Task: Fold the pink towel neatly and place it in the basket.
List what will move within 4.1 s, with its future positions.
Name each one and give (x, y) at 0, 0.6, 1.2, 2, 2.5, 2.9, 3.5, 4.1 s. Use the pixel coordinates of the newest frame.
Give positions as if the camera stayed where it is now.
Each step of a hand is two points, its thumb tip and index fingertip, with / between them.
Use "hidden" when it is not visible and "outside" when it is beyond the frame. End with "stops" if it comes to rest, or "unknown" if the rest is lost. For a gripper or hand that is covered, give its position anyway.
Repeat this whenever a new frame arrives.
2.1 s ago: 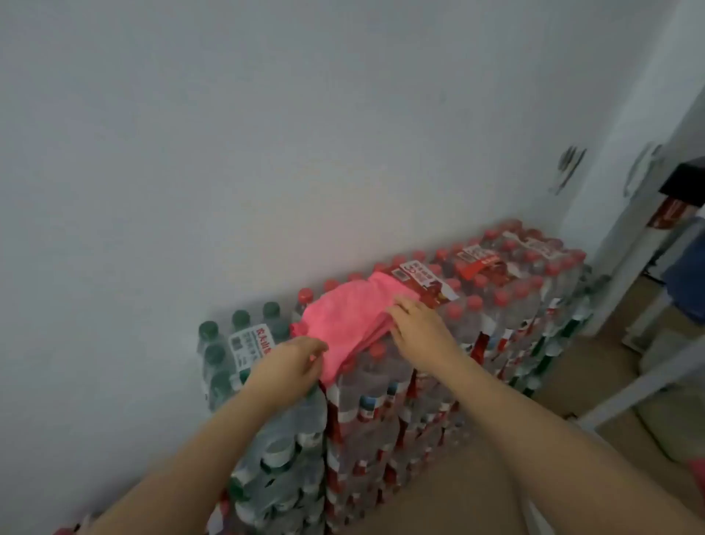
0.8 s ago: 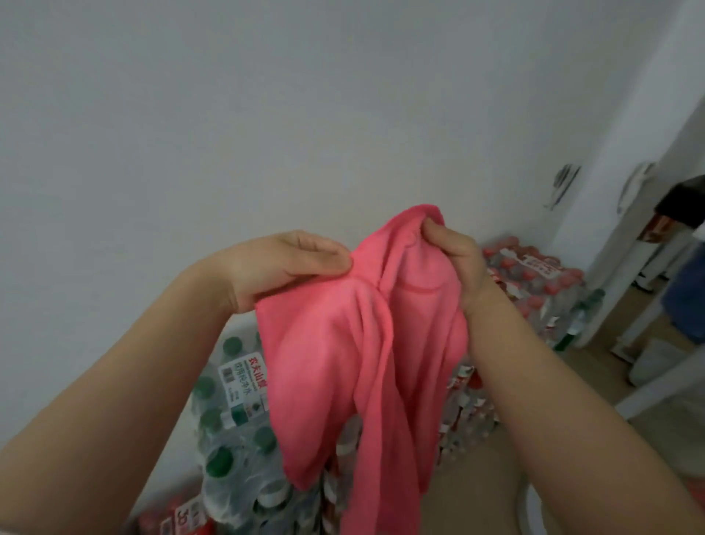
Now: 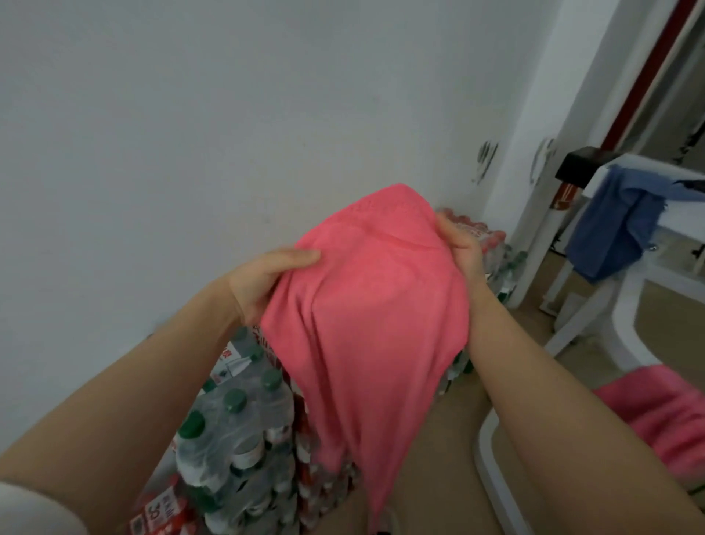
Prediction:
pink towel: (372, 314) (352, 292) (345, 311) (356, 290) (355, 296) (347, 303) (338, 299) (338, 282)
left hand: (319, 272)/(342, 263) (349, 217)/(350, 204) (345, 249)/(317, 229) (319, 265)/(336, 264) (277, 276)/(274, 270) (268, 287)/(264, 282) (220, 259)/(233, 261) (214, 286)/(220, 284)
right hand: (429, 217)/(422, 219) (402, 224)/(399, 216) (339, 243)/(331, 242) (419, 235)/(411, 234) (411, 227)/(408, 223) (329, 253)/(315, 246) (290, 266)/(293, 270) (275, 296)/(269, 297)

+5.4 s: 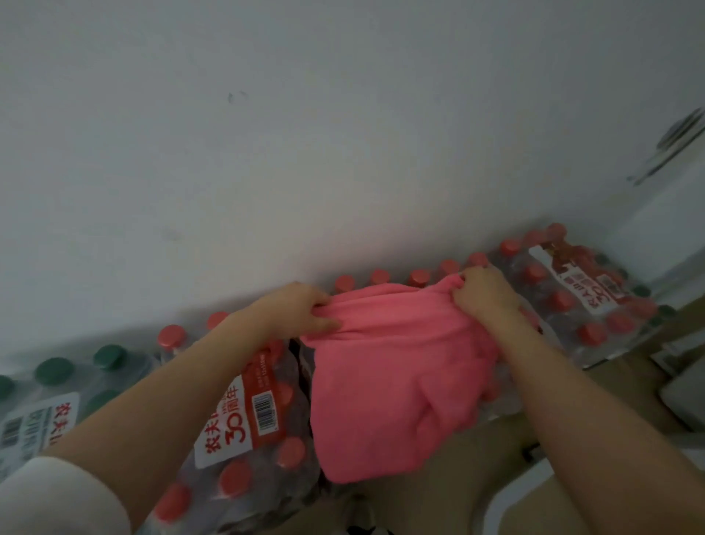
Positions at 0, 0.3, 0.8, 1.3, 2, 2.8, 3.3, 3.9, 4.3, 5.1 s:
pink towel: (391, 375) (404, 380) (365, 362) (204, 296) outside (144, 515) (181, 496) (162, 505) (155, 507) (155, 526)
left hand: (340, 323)/(321, 318) (336, 321)/(326, 310) (290, 261)/(279, 249) (3, 166)/(9, 152) outside outside (31, 487)/(78, 445) (99, 384)/(119, 359) (131, 396)/(127, 397) (110, 438)/(164, 398)
right hand: (460, 285)/(463, 286) (384, 295)/(374, 263) (379, 266)/(385, 243) (215, 243)/(200, 224) (238, 453)/(237, 434) (263, 438)/(258, 419) (272, 348)/(277, 363) (103, 415)/(104, 359) (131, 387)/(137, 384) (157, 373)/(171, 356)

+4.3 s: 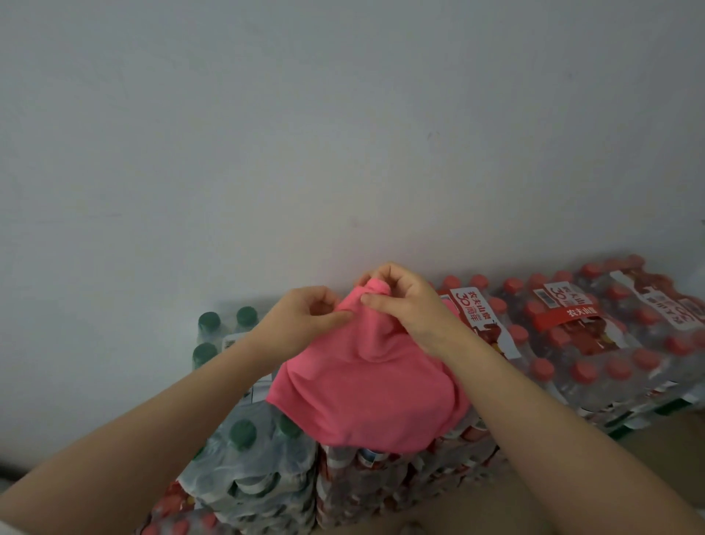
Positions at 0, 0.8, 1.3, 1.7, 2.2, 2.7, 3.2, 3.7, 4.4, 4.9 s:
pink towel: (369, 384) (372, 394) (370, 393) (393, 396) (448, 390) (443, 397) (488, 362) (468, 368) (455, 390) (455, 363)
left hand: (352, 313)/(345, 315) (357, 326)/(384, 309) (353, 318)/(372, 318) (410, 355)/(417, 352) (416, 313)/(427, 295) (425, 290)/(420, 303) (463, 314)/(489, 308) (457, 299)/(455, 301) (450, 314)/(438, 278) (441, 257)/(424, 260)
right hand: (358, 304)/(375, 295) (377, 295)/(371, 294) (378, 289)/(373, 307) (430, 319)/(451, 344) (517, 361)/(507, 349) (461, 332)/(457, 321) (482, 282)/(477, 291) (482, 263)/(476, 265) (424, 295)/(419, 294) (463, 307)/(463, 294)

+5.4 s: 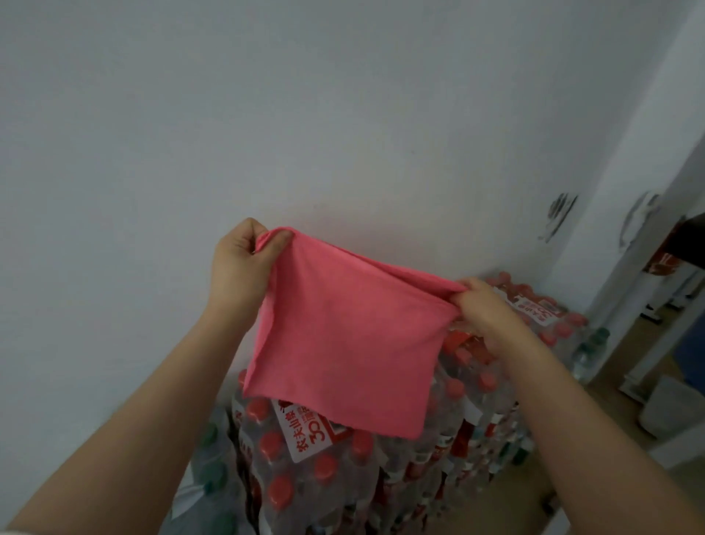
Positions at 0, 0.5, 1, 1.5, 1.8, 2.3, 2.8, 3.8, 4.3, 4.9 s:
pink towel: (350, 340) (345, 310) (406, 339) (368, 264) (369, 347) (366, 411) (358, 368) (348, 364) (359, 402) (359, 403)
left hand: (286, 229)/(261, 249) (290, 237)/(277, 242) (301, 247)/(315, 245) (291, 250)/(303, 244) (286, 393)/(295, 390) (288, 488)/(288, 489) (269, 350)/(272, 355) (286, 374)/(266, 386) (285, 412)/(257, 378) (331, 393)/(293, 365)
right hand: (449, 300)/(437, 294) (473, 252)/(475, 239) (492, 244)/(494, 232) (461, 238)/(459, 228) (451, 348)/(450, 335) (475, 422)/(458, 416) (426, 322)/(419, 322) (405, 342)/(406, 341) (421, 358)/(428, 334) (382, 377)/(377, 346)

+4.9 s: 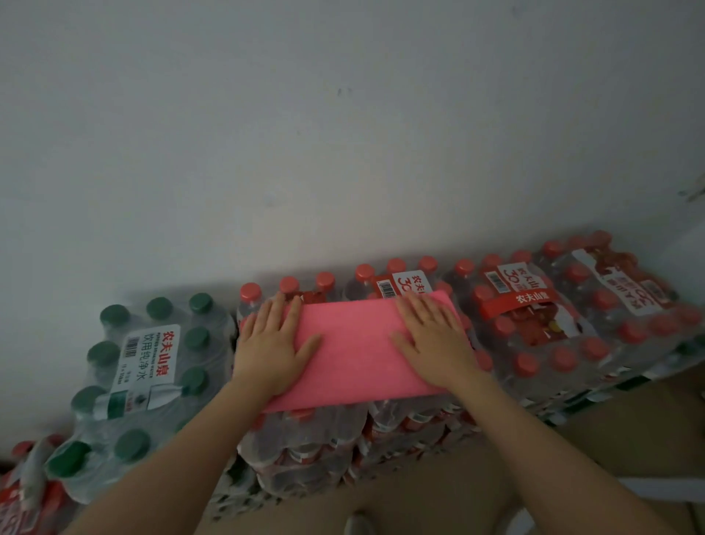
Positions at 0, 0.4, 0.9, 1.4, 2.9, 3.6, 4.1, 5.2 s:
pink towel: (358, 351) (359, 351) (358, 349) (310, 347) (300, 322) outside outside outside
left hand: (324, 335)/(297, 292) (276, 321)/(247, 321) (284, 325)/(258, 333) (269, 328)/(276, 319) (250, 265)/(285, 288) (309, 520)/(342, 465) outside outside
right hand: (391, 330)/(398, 292) (429, 310)/(456, 308) (427, 299)/(447, 295) (326, 285)/(338, 267) (333, 280)/(314, 293) outside/(393, 519) outside outside

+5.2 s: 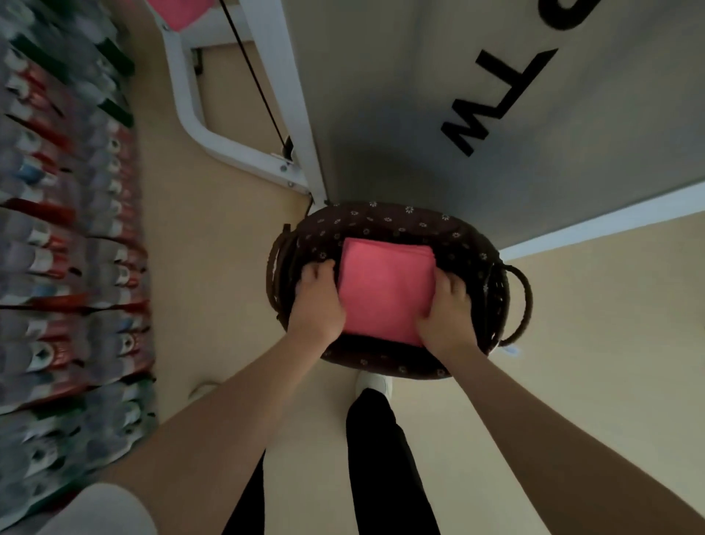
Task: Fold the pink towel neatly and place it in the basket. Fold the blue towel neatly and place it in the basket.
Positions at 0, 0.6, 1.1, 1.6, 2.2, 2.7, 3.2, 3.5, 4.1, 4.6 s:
left hand: (335, 293)/(331, 256) (224, 259)/(247, 222) unknown
right hand: (425, 312)/(436, 267) (381, 264)/(376, 251) unknown

